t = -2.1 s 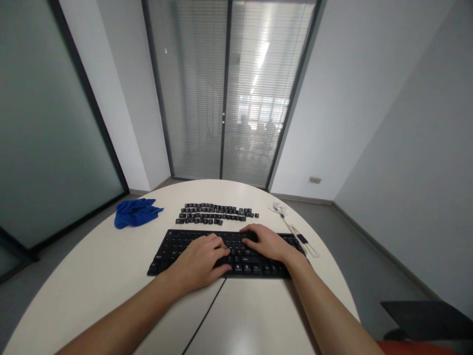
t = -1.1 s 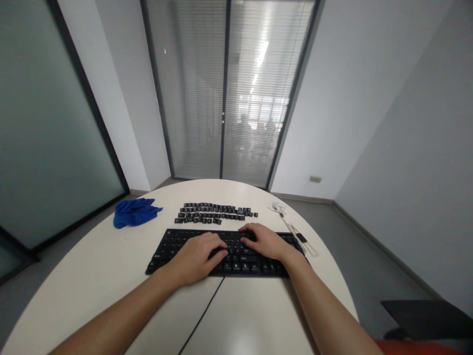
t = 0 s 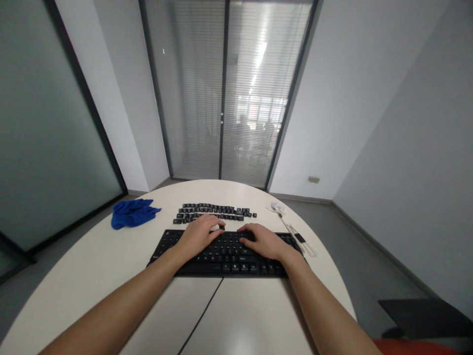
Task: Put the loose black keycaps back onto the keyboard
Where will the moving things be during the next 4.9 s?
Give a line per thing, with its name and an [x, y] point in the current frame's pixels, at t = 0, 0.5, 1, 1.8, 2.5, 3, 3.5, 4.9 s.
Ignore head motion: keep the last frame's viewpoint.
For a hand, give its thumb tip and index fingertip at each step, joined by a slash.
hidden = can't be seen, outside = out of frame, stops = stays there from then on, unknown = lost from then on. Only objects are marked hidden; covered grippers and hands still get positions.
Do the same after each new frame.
black keycap: [222, 228] [219, 249] [219, 250] [219, 251] [220, 252] hidden hidden hidden
black keycap: [213, 221] [213, 221] [213, 221] [213, 221] [213, 221] [213, 221] [213, 221] [213, 246]
left hand: [222, 231]/[224, 228] [216, 251]/[218, 249] [218, 251]/[222, 253] [220, 273]/[220, 258] [219, 272]/[221, 260] [220, 251]/[222, 251] [211, 223]/[217, 222] [211, 248]/[215, 244]

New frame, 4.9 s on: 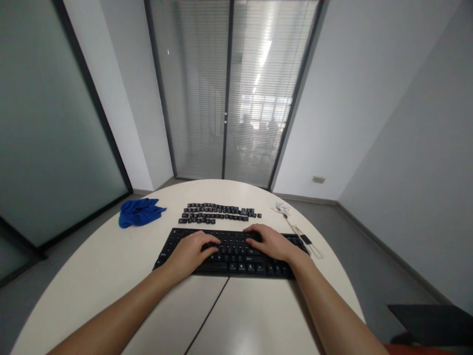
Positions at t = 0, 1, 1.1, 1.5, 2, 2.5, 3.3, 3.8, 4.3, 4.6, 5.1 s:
black keycap: [213, 221] [213, 221] [213, 221] [213, 221] [213, 221] [213, 221] [213, 221] [213, 220] [217, 222] [209, 239] [211, 248]
left hand: [216, 248]/[220, 244] [216, 249]/[221, 250] [216, 249]/[221, 251] [217, 252]/[224, 253] [216, 275]/[221, 254] [215, 276]/[220, 255] [216, 239]/[218, 236] [211, 223]/[217, 220] [217, 225]/[222, 222] [208, 242]/[212, 238] [210, 251]/[212, 248]

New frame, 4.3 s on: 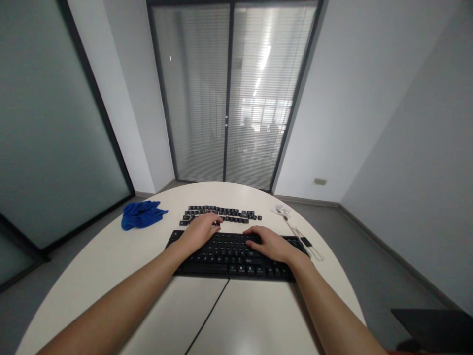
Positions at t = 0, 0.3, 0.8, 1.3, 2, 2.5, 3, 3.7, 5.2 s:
black keycap: [217, 224] [209, 241] [211, 250] [213, 250] [214, 251] [214, 251] [214, 251] hidden hidden
left hand: [218, 227]/[222, 224] [208, 244]/[213, 240] [210, 252]/[213, 249] [210, 252]/[216, 252] [208, 253]/[216, 254] [211, 255]/[216, 256] [210, 276]/[216, 257] [214, 255]/[214, 259] [212, 232]/[214, 230]

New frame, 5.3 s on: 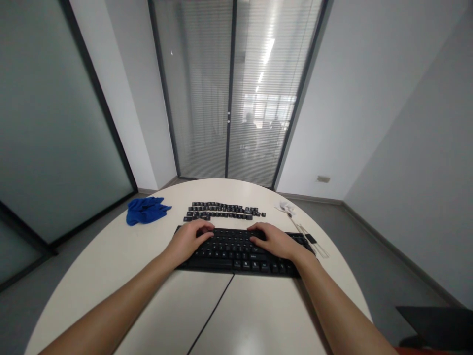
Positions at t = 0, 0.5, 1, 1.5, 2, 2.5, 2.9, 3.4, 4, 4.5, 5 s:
black keycap: [211, 230] [208, 241] [211, 245] [212, 247] [213, 247] [212, 247] hidden hidden hidden hidden hidden
left hand: [212, 233]/[214, 230] [207, 244]/[210, 241] [210, 247]/[212, 245] [209, 249]/[214, 249] [203, 268]/[213, 248] [203, 268]/[213, 253] [201, 268]/[211, 259] [211, 262]/[211, 255] [202, 225]/[206, 222] [207, 220]/[211, 220] [210, 221]/[215, 221]

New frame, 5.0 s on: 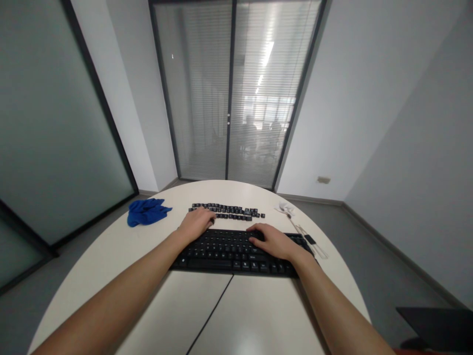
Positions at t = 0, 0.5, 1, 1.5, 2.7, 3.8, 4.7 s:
black keycap: [212, 221] [201, 238] [200, 243] [201, 246] [204, 248] hidden hidden
black keycap: [203, 220] [203, 220] [203, 220] [203, 220] [203, 220] [203, 220] [201, 231]
left hand: [210, 222]/[215, 222] [200, 240]/[204, 236] [198, 245]/[204, 242] [200, 247]/[206, 247] [204, 251]/[204, 258] [202, 222]/[207, 220] [200, 231]/[206, 228]

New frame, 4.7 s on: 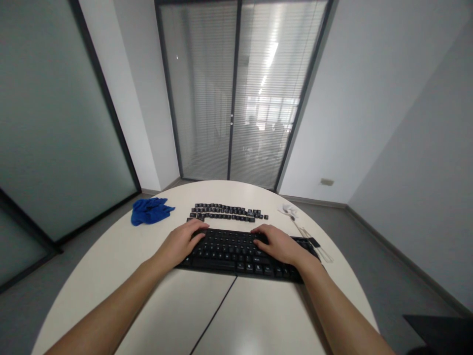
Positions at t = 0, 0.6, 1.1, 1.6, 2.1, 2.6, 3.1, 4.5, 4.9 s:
black keycap: [205, 231] [198, 239] [199, 240] [201, 241] [202, 242] [202, 242] hidden hidden hidden
left hand: [204, 231]/[209, 228] [197, 242]/[202, 240] [198, 243]/[203, 244] [198, 242]/[203, 244] [196, 242]/[205, 248] [197, 244]/[204, 247] [199, 243]/[204, 243] [199, 244]/[200, 247] [200, 245]/[198, 251]
right hand: [257, 241]/[252, 233] [232, 279]/[224, 239] stops

